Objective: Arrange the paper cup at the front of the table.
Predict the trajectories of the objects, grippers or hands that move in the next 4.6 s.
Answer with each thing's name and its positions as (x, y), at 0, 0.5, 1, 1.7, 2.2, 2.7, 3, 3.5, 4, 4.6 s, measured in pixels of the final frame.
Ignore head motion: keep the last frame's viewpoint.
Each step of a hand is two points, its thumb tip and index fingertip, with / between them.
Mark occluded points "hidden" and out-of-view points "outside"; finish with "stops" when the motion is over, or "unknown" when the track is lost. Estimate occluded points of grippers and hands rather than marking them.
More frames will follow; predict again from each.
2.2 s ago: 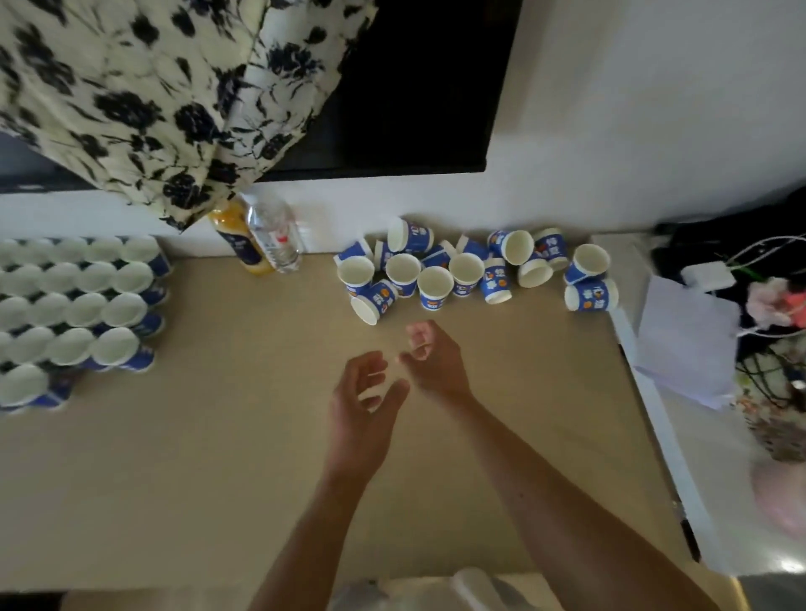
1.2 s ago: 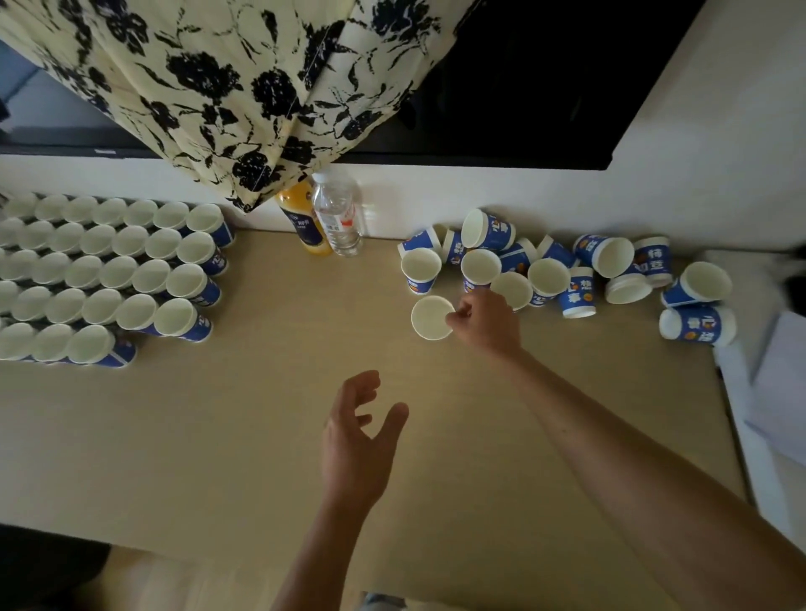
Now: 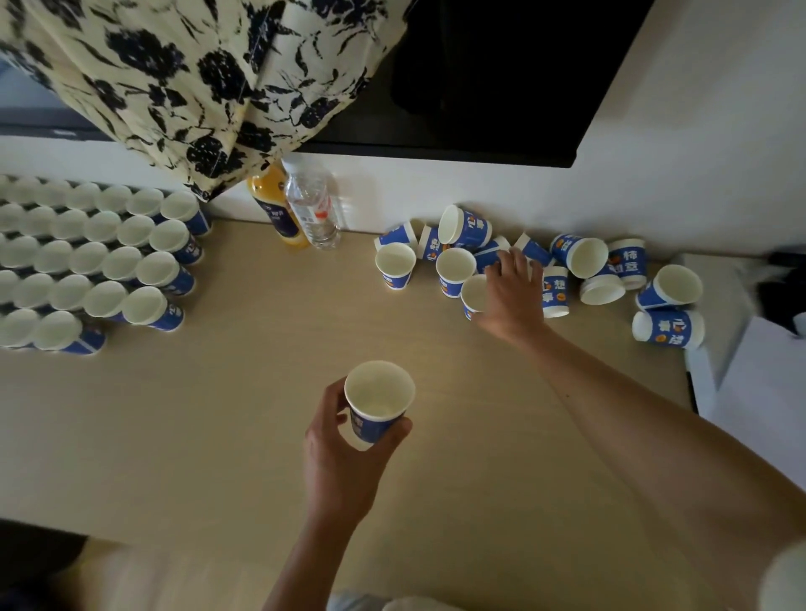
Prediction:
blue and white paper cup: (378, 401) (365, 442) (171, 545) outside outside outside outside outside outside (106, 348)
blue and white paper cup: (477, 296) (498, 366) (337, 455) (4, 502) (36, 386) (73, 350) (85, 343) (95, 339) stops
left hand: (408, 427)/(366, 383) (406, 458)/(358, 420) (236, 550)/(187, 500) outside outside outside outside outside outside outside
right hand: (476, 321)/(496, 283) (482, 385)/(511, 337) (322, 478)/(360, 419) (7, 527)/(29, 468) (33, 404)/(65, 367) (67, 365)/(108, 337) (87, 360)/(116, 331) (100, 361)/(131, 330) (4, 401)/(36, 352) (104, 370)/(131, 337)

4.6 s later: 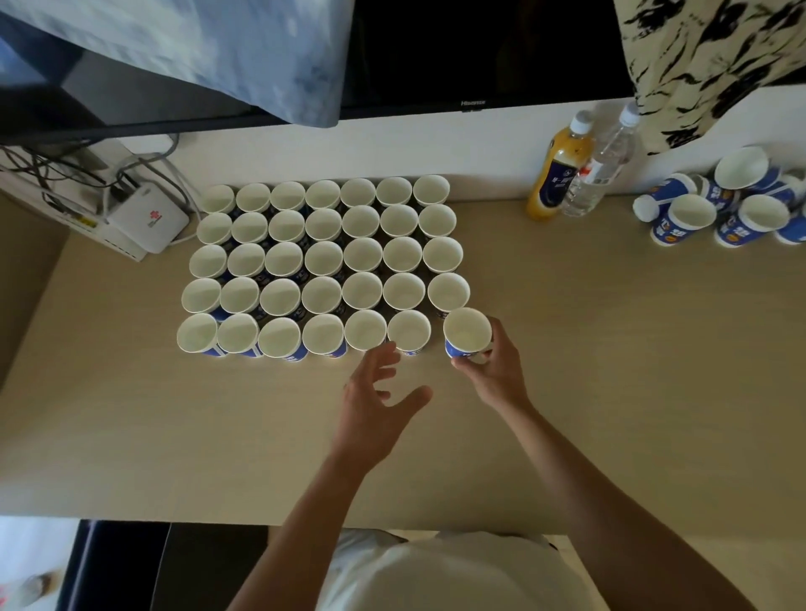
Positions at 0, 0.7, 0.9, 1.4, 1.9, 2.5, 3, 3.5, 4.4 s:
blue and white paper cup: (684, 218) (684, 218) (684, 218) (684, 218) (684, 218) (684, 218) (684, 221) (781, 273) outside
left hand: (428, 389)/(397, 346) (414, 393)/(386, 356) (421, 388)/(391, 352) (492, 407)/(464, 367) (652, 422)/(628, 379) (763, 345)/(735, 314) (759, 361)/(741, 330) (805, 332)/(750, 285) outside
right hand: (453, 360)/(470, 323) (447, 359)/(456, 324) (458, 369)/(471, 328) (521, 386)/(551, 346) (669, 404)/(705, 371) (696, 282)/(710, 242) (710, 235)/(706, 223) outside (746, 234)/outside

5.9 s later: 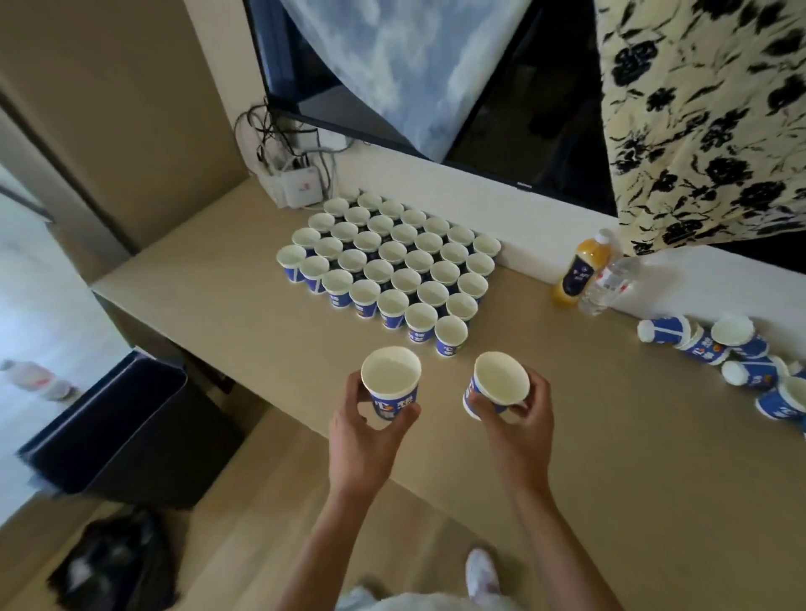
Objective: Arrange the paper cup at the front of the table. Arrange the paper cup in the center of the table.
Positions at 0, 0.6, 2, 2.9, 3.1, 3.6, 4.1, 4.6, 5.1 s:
blue and white paper cup: (390, 382) (286, 327) (273, 280) stops
blue and white paper cup: (496, 384) (371, 321) (294, 286) (293, 291) (290, 284) (292, 284) stops
left hand: (417, 410)/(387, 374) (311, 350)/(284, 321) (280, 303)/(273, 284) (267, 304)/(264, 278) (259, 299)/(253, 271) (250, 293)/(244, 267) (248, 292)/(243, 268) (294, 283)/(293, 263) (399, 352)/(401, 323)
right hand: (468, 396)/(509, 369) (351, 330)/(386, 307) (278, 296)/(316, 292) (282, 310)/(311, 295) (280, 298)/(309, 289) (286, 298)/(312, 286) (287, 306)/(314, 290) (332, 329)/(369, 327) (431, 383)/(475, 389)

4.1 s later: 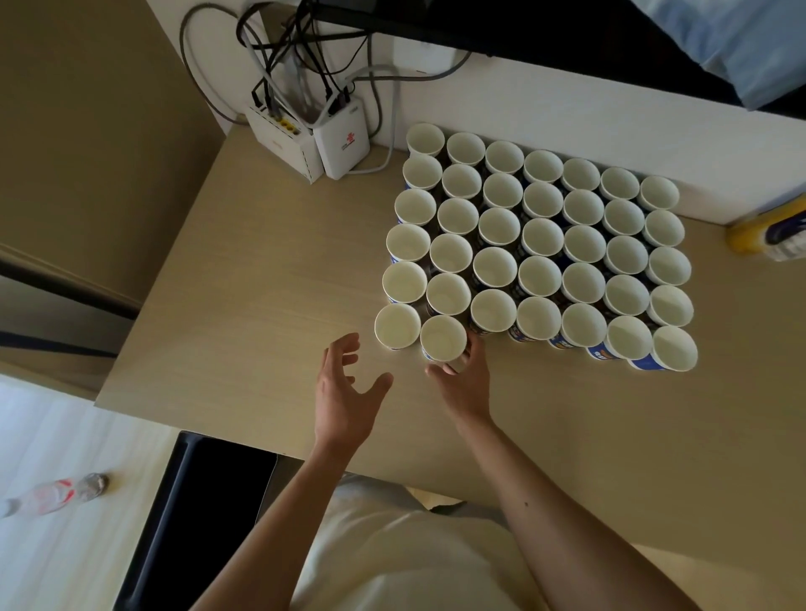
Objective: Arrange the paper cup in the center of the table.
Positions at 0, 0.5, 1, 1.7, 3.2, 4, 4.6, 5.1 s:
left hand: (389, 378)/(360, 339) (486, 366)/(465, 329) (771, 489)/(765, 443) outside outside outside outside outside
right hand: (431, 367)/(456, 330) (533, 399)/(579, 380) (776, 491)/outside outside outside outside outside outside

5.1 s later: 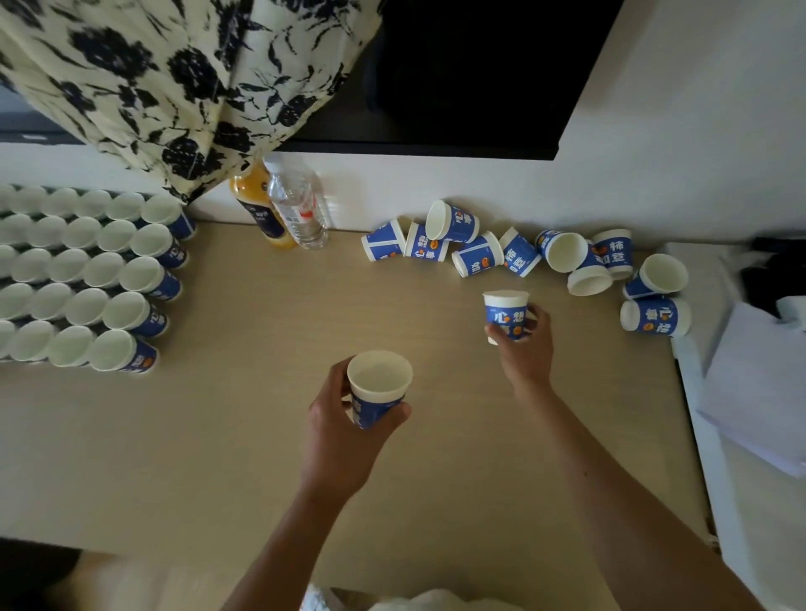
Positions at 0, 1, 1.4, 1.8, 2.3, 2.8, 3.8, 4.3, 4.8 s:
blue and white paper cup: (378, 387) outside outside outside outside outside outside outside outside
blue and white paper cup: (506, 316) outside outside outside outside outside outside stops
left hand: (404, 413)/(373, 366) outside outside outside outside outside outside outside outside
right hand: (488, 327)/(524, 306) outside/(23, 538) outside outside outside outside outside outside outside/(3, 379)

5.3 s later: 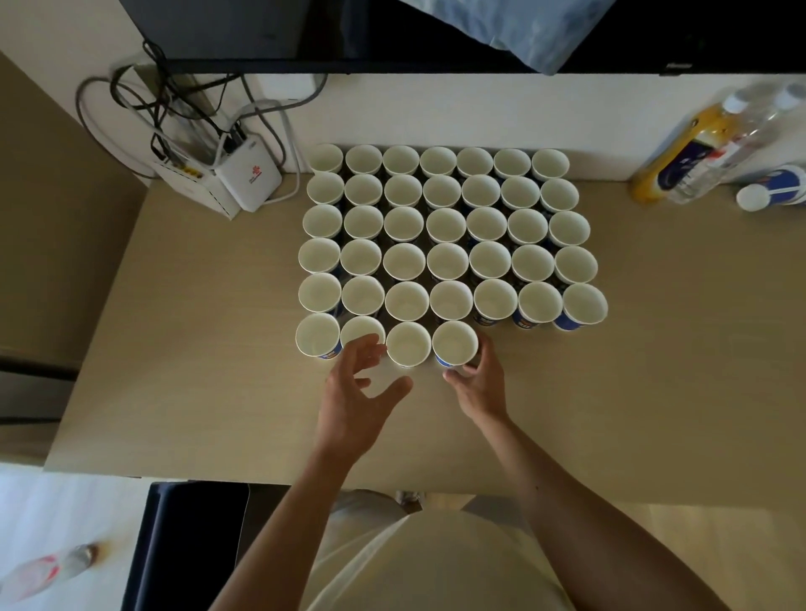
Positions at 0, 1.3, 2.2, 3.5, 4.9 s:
blue and white paper cup: (771, 189) (771, 189) (771, 189) outside outside
left hand: (408, 382)/(379, 338) outside outside outside outside
right hand: (446, 372)/(463, 335) outside outside outside outside

